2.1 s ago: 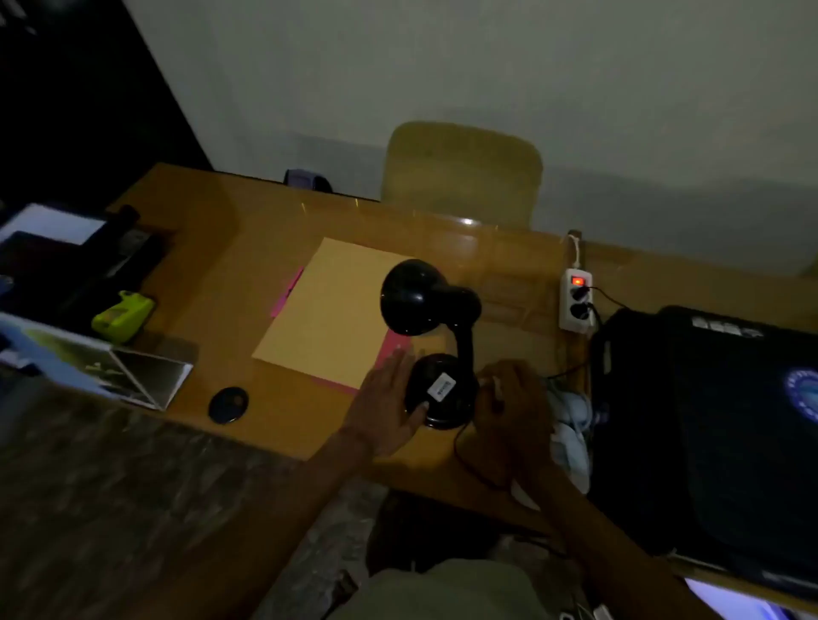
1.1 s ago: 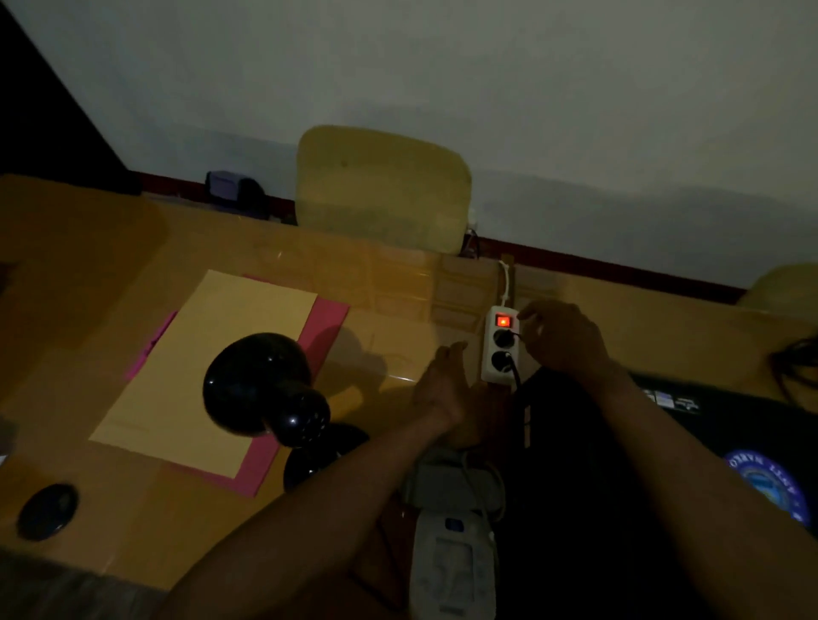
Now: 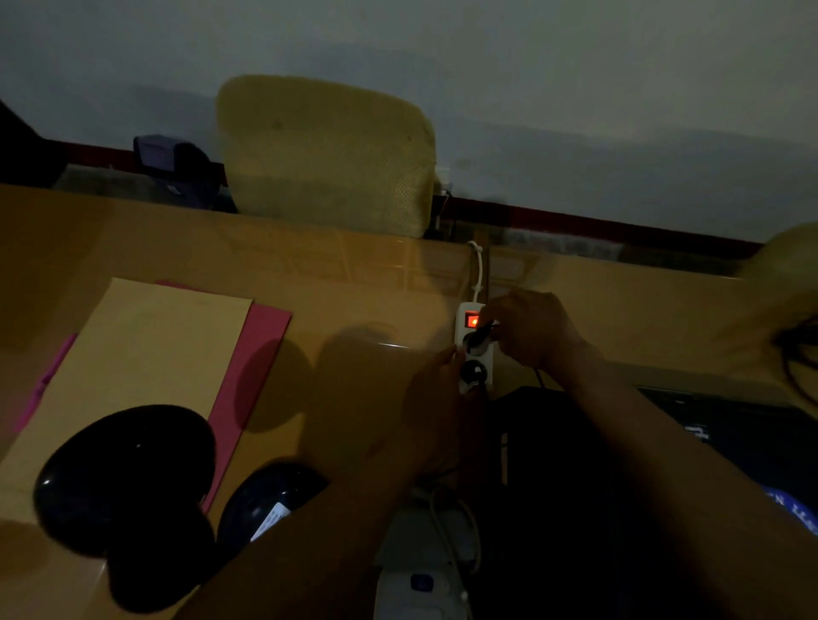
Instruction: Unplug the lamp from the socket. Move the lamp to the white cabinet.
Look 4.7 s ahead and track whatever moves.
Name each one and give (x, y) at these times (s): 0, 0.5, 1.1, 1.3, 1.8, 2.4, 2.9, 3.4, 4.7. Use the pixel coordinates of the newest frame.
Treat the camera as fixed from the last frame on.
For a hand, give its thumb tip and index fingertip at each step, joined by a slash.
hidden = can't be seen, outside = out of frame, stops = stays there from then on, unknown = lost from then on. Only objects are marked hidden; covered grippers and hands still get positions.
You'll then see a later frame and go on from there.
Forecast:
black desk lamp: (166, 531) (166, 531) (166, 531) (166, 531) (166, 531) (166, 531) (166, 531) (166, 531) (223, 499)
black lamp plug with cord: (478, 336) (485, 332) (538, 477) (501, 483) outside outside outside outside outside
left hand: (483, 381)/(465, 347) (434, 404)/(429, 354) (469, 563)/(490, 515) (443, 592)/(475, 609) outside outside outside outside outside
right hand: (494, 329)/(478, 324) (485, 331)/(488, 323) (530, 480)/(545, 472) (502, 508)/(508, 473) (351, 582)/(341, 608) outside outside (314, 585)/(329, 521) (236, 619)/(257, 479)

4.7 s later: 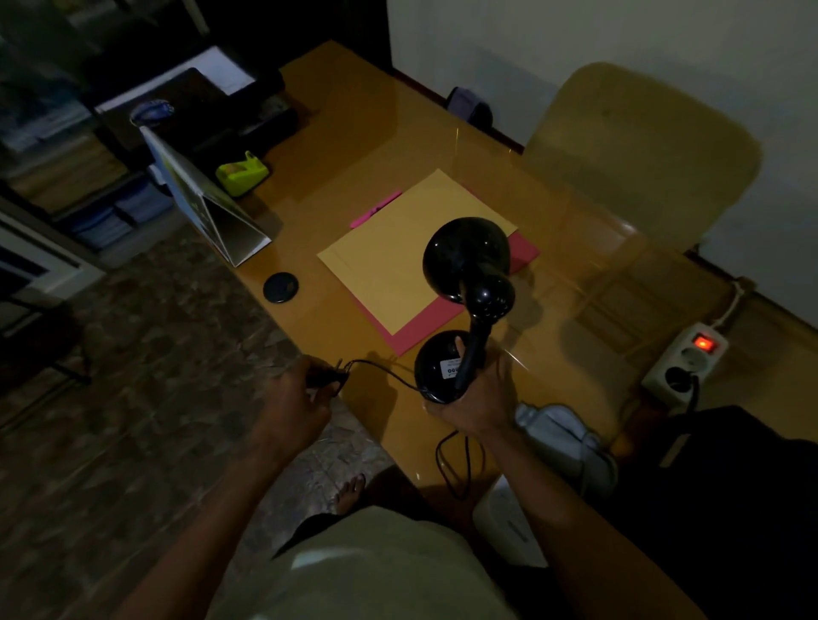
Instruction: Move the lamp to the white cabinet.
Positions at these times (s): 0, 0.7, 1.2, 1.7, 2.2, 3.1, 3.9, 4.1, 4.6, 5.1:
black desk lamp: (482, 320) (472, 309) (415, 268) (137, 224) outside outside outside outside outside outside
black lamp plug with cord: (326, 376) (325, 376) (268, 354) outside outside outside outside outside outside outside
left hand: (333, 385)/(332, 372) (334, 382)/(332, 371) (275, 359)/(269, 349) (10, 408)/outside outside outside outside outside outside outside
right hand: (423, 402)/(470, 337) (405, 394)/(440, 356) (344, 375)/(373, 311) (104, 397)/(131, 313) outside outside outside outside outside outside

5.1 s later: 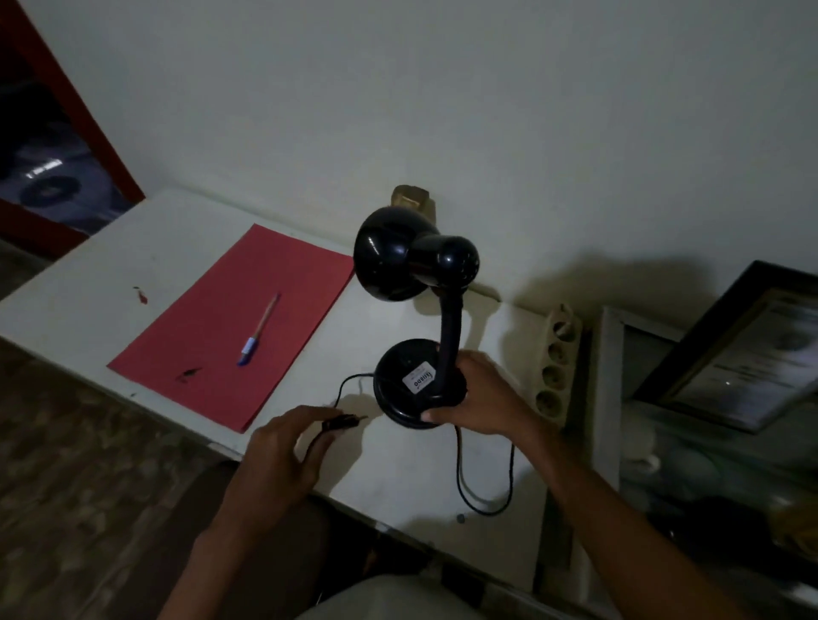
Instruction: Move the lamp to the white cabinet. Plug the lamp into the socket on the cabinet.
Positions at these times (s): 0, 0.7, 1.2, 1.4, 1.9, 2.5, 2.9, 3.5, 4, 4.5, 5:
black lamp plug with cord: (340, 422) (489, 403) (582, 340) (555, 319) (594, 337) (592, 369) (557, 333) (518, 349) (555, 336) (556, 371) (554, 369)
left hand: (338, 437)/(347, 412) (480, 418)/(483, 398) (480, 446)/(478, 462) (481, 414)/(493, 390) (477, 491)/(512, 468) (503, 496)/(492, 495) (473, 434)/(476, 415) (513, 449)/(508, 402) (523, 404)/(523, 389) (503, 412)/(506, 403) (538, 418)/(526, 406)
right hand: (422, 419)/(433, 350) (477, 418)/(473, 397) (580, 351)/(575, 332) (557, 328)/(547, 323) (590, 341)/(588, 320) (588, 373)/(589, 356) (553, 336)/(558, 331) (515, 351)/(515, 353) (558, 346)/(557, 337) (564, 372)/(568, 368) (580, 376)/(563, 365)

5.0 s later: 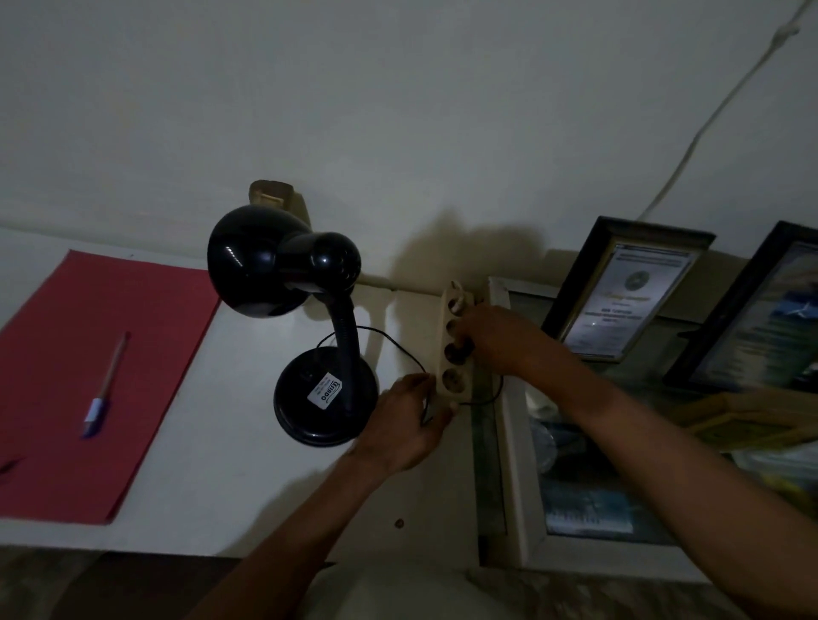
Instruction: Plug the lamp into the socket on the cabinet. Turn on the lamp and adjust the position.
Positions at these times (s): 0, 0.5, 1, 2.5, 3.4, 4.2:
black desk lamp: (340, 311) (340, 311) (340, 311) (340, 311) (340, 311) (362, 305)
black lamp plug with cord: (459, 348) (467, 320) (460, 325) (457, 326) hidden (462, 330)
left hand: (454, 400)/(440, 390) (451, 386)/(434, 359) (454, 395)/(437, 359) (447, 379)/(438, 356) (438, 403)/(443, 380) (350, 435)/(334, 348)
right hand: (482, 349)/(465, 342) (483, 321)/(476, 319) (472, 318)/(468, 318) (453, 326)/(463, 302) (419, 340)/(415, 311) (357, 447)/(355, 353)

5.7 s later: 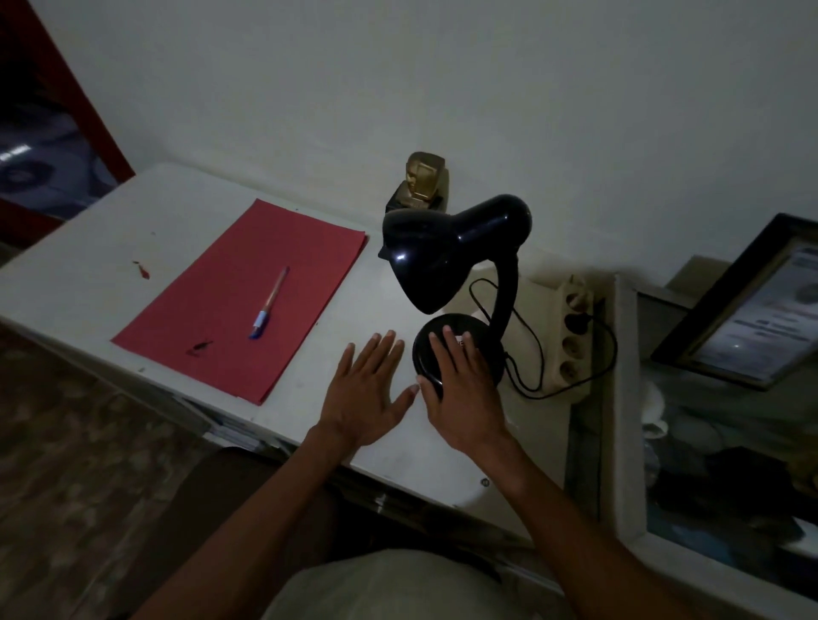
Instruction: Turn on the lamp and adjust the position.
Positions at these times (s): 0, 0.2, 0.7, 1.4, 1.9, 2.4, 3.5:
black desk lamp: (506, 271) (530, 256) (535, 247) stops
left hand: (414, 384)/(397, 338) (410, 372)/(397, 331) stops
right hand: (422, 376)/(438, 334) (442, 360)/(463, 318) (450, 348)/(469, 309) (452, 351)/(469, 313) (450, 348)/(463, 314) (450, 349)/(468, 317) (451, 348)/(473, 316)

